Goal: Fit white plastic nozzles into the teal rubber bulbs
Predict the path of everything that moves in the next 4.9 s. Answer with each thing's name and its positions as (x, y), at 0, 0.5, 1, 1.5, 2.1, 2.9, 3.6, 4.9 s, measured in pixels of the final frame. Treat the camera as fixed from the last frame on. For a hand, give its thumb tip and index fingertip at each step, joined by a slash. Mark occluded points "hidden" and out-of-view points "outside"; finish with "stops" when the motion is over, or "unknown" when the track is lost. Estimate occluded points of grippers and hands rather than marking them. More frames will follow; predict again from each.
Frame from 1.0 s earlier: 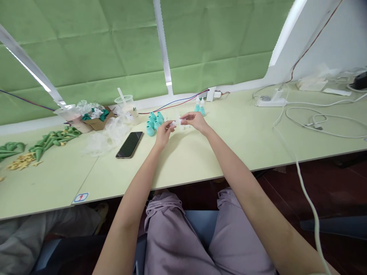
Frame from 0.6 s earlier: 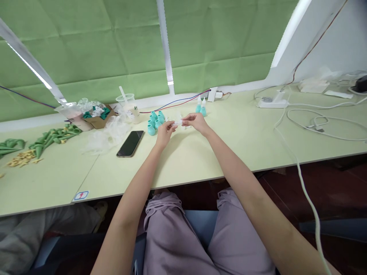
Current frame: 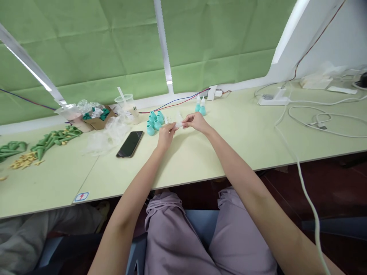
teal rubber bulb: (151, 131) (151, 131) (151, 131) (154, 121) (171, 127) (173, 130) (174, 130) (188, 118)
white plastic nozzle: (178, 125) (179, 119) (184, 117) (183, 117) (178, 120) (179, 127) (180, 128) (194, 115)
left hand: (176, 127)/(178, 127) (176, 123)/(178, 119) (155, 124)/(145, 121) (158, 122)/(155, 120) (175, 127)/(174, 123) (178, 129)/(175, 127) (179, 131)/(176, 127) (177, 126)/(168, 114)
right hand: (178, 127)/(182, 124) (179, 119)/(180, 117) (185, 115)/(184, 111) (183, 116)/(183, 112) (177, 123)/(178, 120) (178, 130)/(178, 127) (178, 131)/(177, 128) (185, 117)/(188, 116)

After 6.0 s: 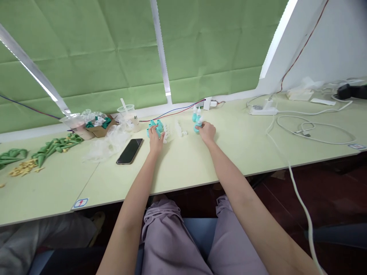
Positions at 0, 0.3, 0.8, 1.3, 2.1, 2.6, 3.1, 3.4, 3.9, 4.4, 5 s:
teal rubber bulb: (197, 128) (198, 129) (199, 129) (204, 123) stops
white plastic nozzle: (202, 125) (203, 126) (204, 125) (208, 121) (203, 116) stops
left hand: (164, 132)/(159, 125) (163, 132)/(159, 126) (162, 132)/(158, 126) (163, 133)/(160, 127) (164, 134)/(161, 128) (165, 134)/(161, 128) (169, 133)/(165, 127) (169, 133)/(166, 128) (171, 133)/(169, 126) (171, 132)/(171, 131) (161, 131)/(161, 129)
right hand: (198, 126)/(199, 127) (199, 126)/(201, 127) (200, 127)/(202, 127) (203, 125)/(206, 122) (201, 125)/(206, 117) (185, 134)/(183, 130) (186, 127)/(185, 129) (185, 132)/(183, 124) (178, 129)/(178, 123) (172, 133)/(170, 127) (172, 133)/(171, 133)

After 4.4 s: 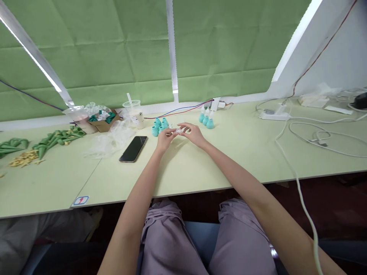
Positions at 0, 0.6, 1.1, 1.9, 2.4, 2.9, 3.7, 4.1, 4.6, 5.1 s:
white plastic nozzle: (177, 131) (166, 129) (176, 133) (169, 139) (165, 128) (168, 126) (176, 131) stops
left hand: (178, 132)/(177, 130) (167, 130)/(167, 127) (179, 134)/(177, 130) (171, 141)/(171, 140) (165, 128)/(161, 131) (166, 129)/(167, 124) (177, 133)/(177, 131) stops
right hand: (179, 133)/(177, 126) (178, 132)/(177, 132) (178, 131)/(177, 129) (183, 132)/(184, 132) (175, 132)/(174, 131) (171, 125)/(171, 126) (177, 130)/(177, 129) stops

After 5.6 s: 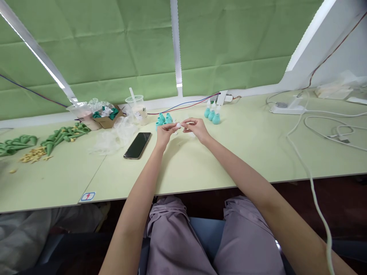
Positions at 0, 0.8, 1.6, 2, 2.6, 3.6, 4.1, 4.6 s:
white plastic nozzle: (178, 125) (179, 125) (181, 126) (181, 126) (181, 127) (180, 125) (183, 130) (205, 122)
right hand: (180, 124)/(182, 124) (180, 124)/(182, 124) (180, 125)/(183, 126) (180, 125)/(183, 125) (180, 126)/(182, 126) (182, 121)/(182, 125) (183, 127)/(182, 130) (202, 124)/(202, 124)

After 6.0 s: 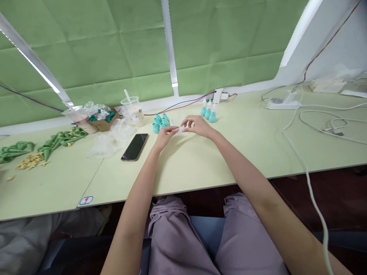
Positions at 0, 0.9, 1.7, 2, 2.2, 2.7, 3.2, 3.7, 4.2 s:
white plastic nozzle: (177, 129) (168, 128) (179, 132) (180, 132) (180, 132) (180, 133) (181, 130) stops
left hand: (179, 129)/(179, 129) (171, 127)/(169, 126) (179, 134)/(179, 131) (181, 135)/(181, 132) (181, 135)/(181, 132) (183, 136)/(181, 132) (183, 132)/(181, 128) (182, 129)/(181, 127) (184, 129)/(182, 125)

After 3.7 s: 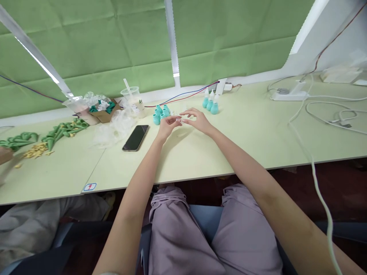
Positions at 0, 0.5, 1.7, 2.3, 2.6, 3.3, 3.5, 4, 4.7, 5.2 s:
white plastic nozzle: (181, 119) (181, 119) (180, 123) (180, 122) (181, 122) (202, 109) hidden hidden hidden hidden
white plastic nozzle: hidden hidden hidden hidden hidden (180, 121) (180, 120) (179, 120) (184, 120) (187, 123)
left hand: (182, 119)/(182, 118) (184, 120)/(182, 115) (179, 123)/(182, 120) (180, 123)/(182, 119) (181, 123)/(183, 119) (181, 122)/(181, 118) (180, 122)/(181, 119) (180, 122)/(181, 119) (185, 121)/(185, 123) (188, 126)/(188, 125)
right hand: (182, 119)/(180, 115) (183, 120)/(181, 117) (180, 122)/(180, 121) (180, 122)/(181, 121) (181, 121)/(181, 120) (197, 110)/(197, 111) (200, 123)/(200, 118) (191, 114)/(192, 111) (186, 119)/(188, 116) (189, 125)/(192, 121)

